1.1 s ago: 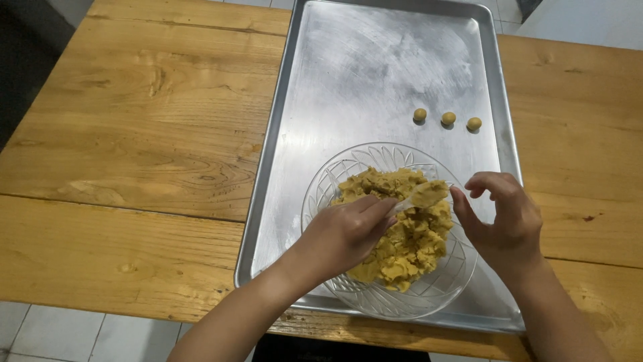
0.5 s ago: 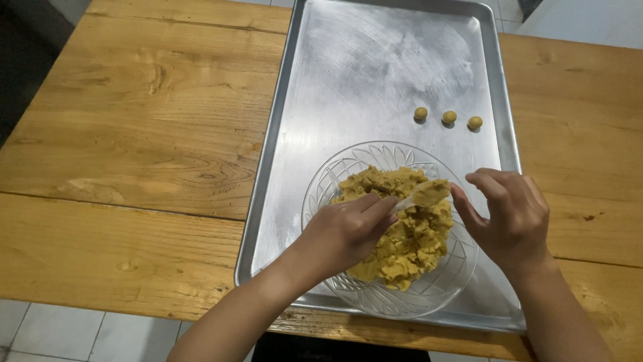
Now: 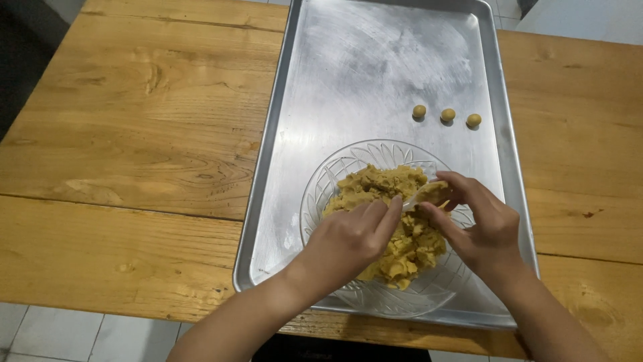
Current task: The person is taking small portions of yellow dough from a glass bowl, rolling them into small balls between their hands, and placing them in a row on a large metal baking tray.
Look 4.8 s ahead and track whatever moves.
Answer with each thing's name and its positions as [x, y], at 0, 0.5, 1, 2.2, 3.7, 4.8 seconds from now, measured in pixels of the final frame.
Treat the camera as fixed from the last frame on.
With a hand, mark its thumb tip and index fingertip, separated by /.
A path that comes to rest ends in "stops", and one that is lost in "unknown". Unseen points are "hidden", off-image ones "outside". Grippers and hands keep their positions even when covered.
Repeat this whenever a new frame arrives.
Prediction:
translucent plastic spoon: [410, 203] [415, 209] [407, 236] [415, 298] [415, 298] hidden
small portion of yellow dough: [435, 191] [438, 197] [469, 181] hidden hidden hidden
left hand: [384, 213]/[396, 201] [379, 220]/[401, 208] [380, 235]/[385, 224] [409, 184]/[404, 146] [382, 210]/[440, 183] [389, 196]/[441, 184]
right hand: [428, 206]/[440, 173] [428, 206]/[438, 188] [453, 195]/[473, 172] [480, 277]/[526, 192] [342, 264]/[312, 183] [326, 300]/[312, 214]

